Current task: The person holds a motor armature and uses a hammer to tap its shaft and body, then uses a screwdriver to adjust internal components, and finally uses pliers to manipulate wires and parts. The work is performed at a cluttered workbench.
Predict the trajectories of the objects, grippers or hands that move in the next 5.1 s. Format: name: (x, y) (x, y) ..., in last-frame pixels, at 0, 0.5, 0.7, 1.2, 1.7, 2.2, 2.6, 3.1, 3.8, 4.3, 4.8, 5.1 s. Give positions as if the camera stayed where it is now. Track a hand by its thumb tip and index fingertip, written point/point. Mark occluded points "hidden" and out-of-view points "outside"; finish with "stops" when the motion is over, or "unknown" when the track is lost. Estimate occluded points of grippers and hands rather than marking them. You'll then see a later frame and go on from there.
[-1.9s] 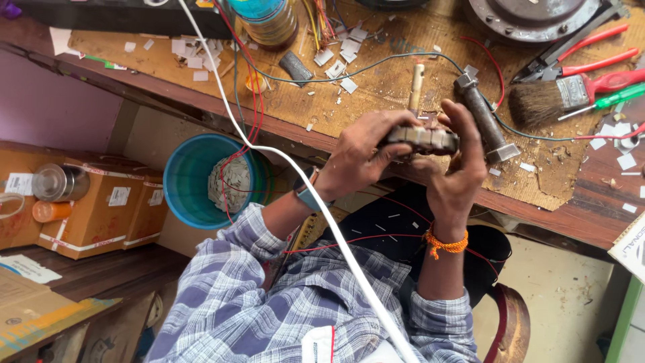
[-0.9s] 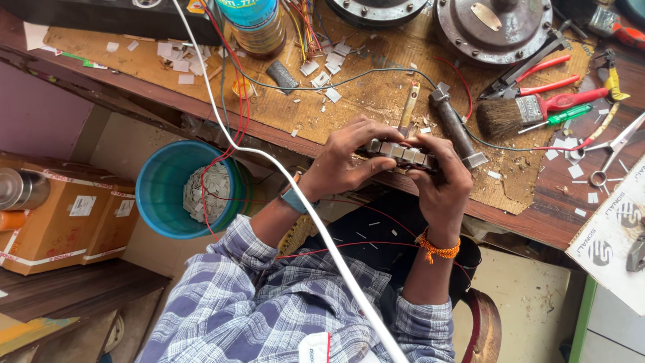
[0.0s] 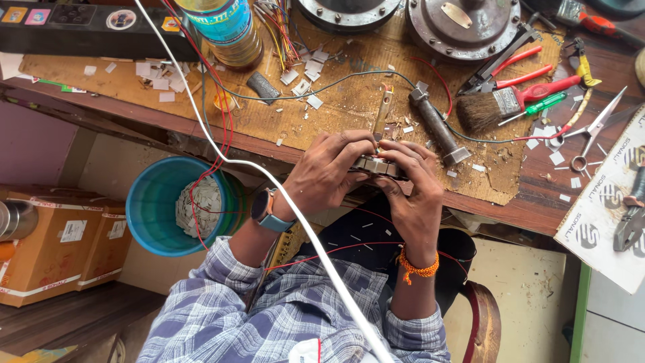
round copper-wound motor armature with shaft: (376, 165) (379, 161) (378, 152) (371, 155) (370, 162) (375, 160) (374, 161) (379, 162) (370, 159) (369, 154) stops
left hand: (368, 179)/(373, 145) (366, 167)/(370, 140) (367, 159)/(368, 131) (367, 171)/(363, 126) (367, 174)/(366, 141) (366, 170)/(370, 140) (377, 175)/(379, 144) (375, 173)/(374, 145) (363, 182)/(364, 129) (369, 174)/(370, 139) (371, 167)/(371, 137) (369, 162)/(369, 133)
right hand: (369, 179)/(381, 152) (375, 176)/(403, 139) (390, 169)/(402, 143) (374, 164)/(394, 144) (363, 179)/(377, 151) (372, 176)/(396, 138) (377, 177)/(390, 147) (379, 166)/(391, 153) (373, 171)/(393, 144) (373, 170)/(391, 140) (376, 169)/(388, 143) (369, 162)/(385, 142)

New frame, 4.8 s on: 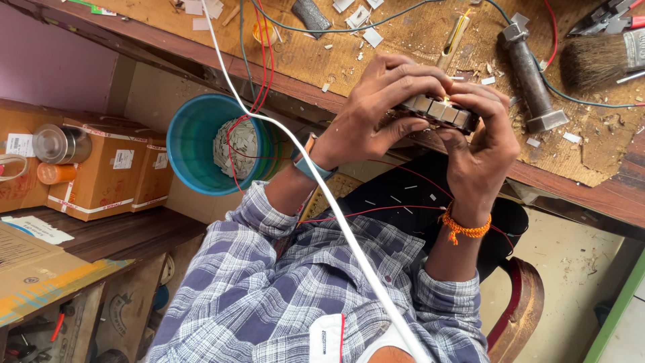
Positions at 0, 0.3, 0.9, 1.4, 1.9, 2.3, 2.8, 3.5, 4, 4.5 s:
round copper-wound motor armature with shaft: (435, 110) (431, 110) (443, 108) (441, 110) (441, 122) (440, 129) (438, 122) (436, 115) (436, 125) (436, 140)
left hand: (427, 128)/(436, 88) (426, 121)/(434, 82) (419, 133)/(433, 83) (430, 127)/(437, 84) (439, 143)/(445, 98) (436, 148)/(439, 107) (434, 140)/(437, 101) (436, 145)/(437, 79) (426, 144)/(436, 103) (426, 156)/(434, 115)
right hand: (435, 132)/(455, 97) (427, 121)/(452, 96) (437, 117)/(469, 93) (447, 136)/(470, 90) (432, 135)/(456, 102) (435, 151)/(457, 116) (437, 142)/(458, 110) (428, 137)/(461, 98) (434, 147)/(460, 114) (423, 155)/(448, 124)

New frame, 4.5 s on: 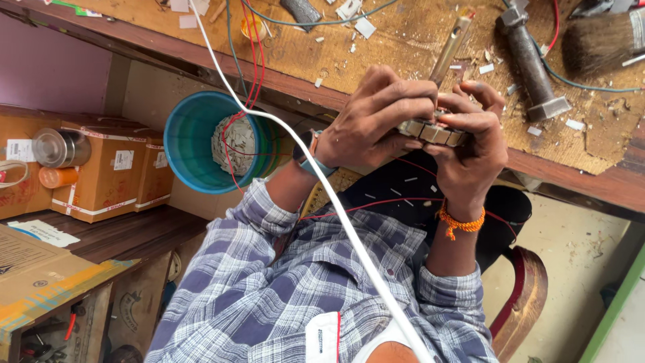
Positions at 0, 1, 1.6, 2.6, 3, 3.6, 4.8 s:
round copper-wound motor armature with shaft: (429, 131) (441, 107) (446, 108) (455, 117) (456, 115) (457, 109) (453, 118)
left hand: (420, 148)/(426, 106) (434, 125)/(444, 76) (434, 122)/(444, 85) (437, 135)/(457, 94) (445, 131)/(464, 92) (438, 115)/(457, 80) (440, 134)/(452, 93)
right hand: (416, 147)/(441, 115) (447, 131)/(472, 82) (437, 118)/(465, 92) (449, 141)/(476, 102) (455, 134)/(476, 100) (474, 123)/(484, 90) (444, 134)/(470, 103)

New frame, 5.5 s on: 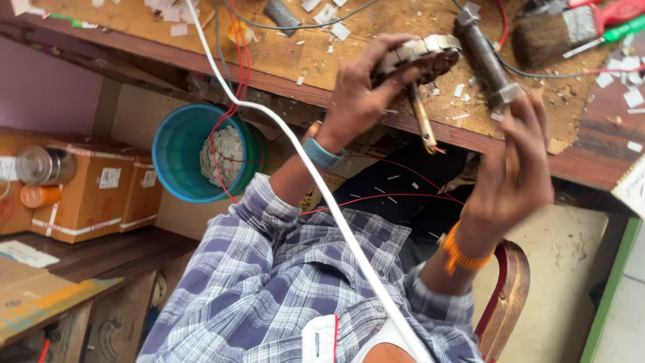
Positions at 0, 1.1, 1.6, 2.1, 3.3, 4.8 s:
round copper-wound motor armature with shaft: (415, 61) (412, 79) (411, 88) (413, 81) (423, 69) (417, 78)
left hand: (413, 73)/(411, 36) (425, 98)/(425, 45) (413, 106)/(415, 67) (416, 99)/(412, 56) (412, 82)/(415, 38) (418, 105)/(416, 39)
right hand: (491, 144)/(491, 124) (419, 85)/(440, 55) (412, 108)/(432, 68) (410, 94)/(429, 63) (441, 85)/(455, 53) (420, 95)/(440, 65)

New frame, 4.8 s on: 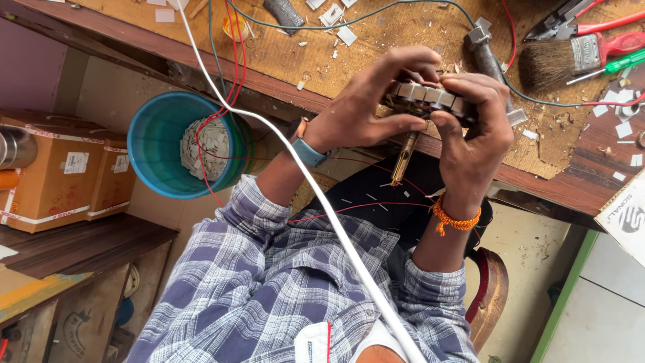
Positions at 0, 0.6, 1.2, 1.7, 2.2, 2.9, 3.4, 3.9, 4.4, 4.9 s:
round copper-wound motor armature with shaft: (428, 100) (435, 105) (469, 94) (411, 137) (362, 125) (352, 128) (383, 154) (399, 154) (420, 150) (422, 166)
large steel bolt with nut: (491, 70) (491, 70) (491, 70) (491, 70) (500, 93) (560, 196) (496, 225) (495, 239) (490, 256) (525, 313)
left hand: (427, 129)/(432, 59) (426, 123)/(441, 77) (352, 135)/(392, 45) (350, 193)/(407, 67) (292, 110)/(382, 99) (292, 107)/(368, 91) (326, 156)/(404, 105) (344, 153)/(426, 114) (354, 172)/(420, 115) (369, 218)/(432, 124)
right hand: (432, 121)/(452, 86) (427, 119)/(451, 92) (520, 112)/(501, 84) (449, 158)/(423, 128) (517, 101)/(524, 88) (543, 203)/(570, 167) (446, 209)/(486, 189) (451, 228)/(500, 207) (459, 251)/(507, 233) (486, 287)/(530, 263)

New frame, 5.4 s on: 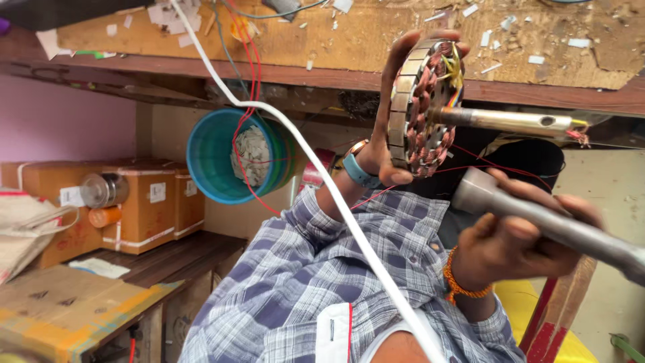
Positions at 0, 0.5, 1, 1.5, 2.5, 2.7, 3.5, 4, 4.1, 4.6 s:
round copper-wound motor armature with shaft: (425, 109) (434, 118) (451, 126) (415, 119) (424, 152) (428, 152) (430, 149) (436, 143) (442, 145) (436, 155)
large steel bolt with nut: (559, 228) (566, 239) (566, 241) (544, 195) (500, 105) (540, 125) (596, 155) (604, 145) (616, 167) (626, 185)
left hand: (404, 186)/(414, 30) (410, 200)/(417, 39) (421, 205)/(426, 58) (355, 87)/(440, 72) (392, 102)/(462, 115) (393, 100)/(466, 112) (393, 101)/(465, 112) (394, 99)/(471, 101) (392, 105)/(471, 104) (391, 114)/(467, 109)
right hand: (510, 203)/(555, 180) (510, 222)/(551, 194) (507, 223)/(548, 193) unknown

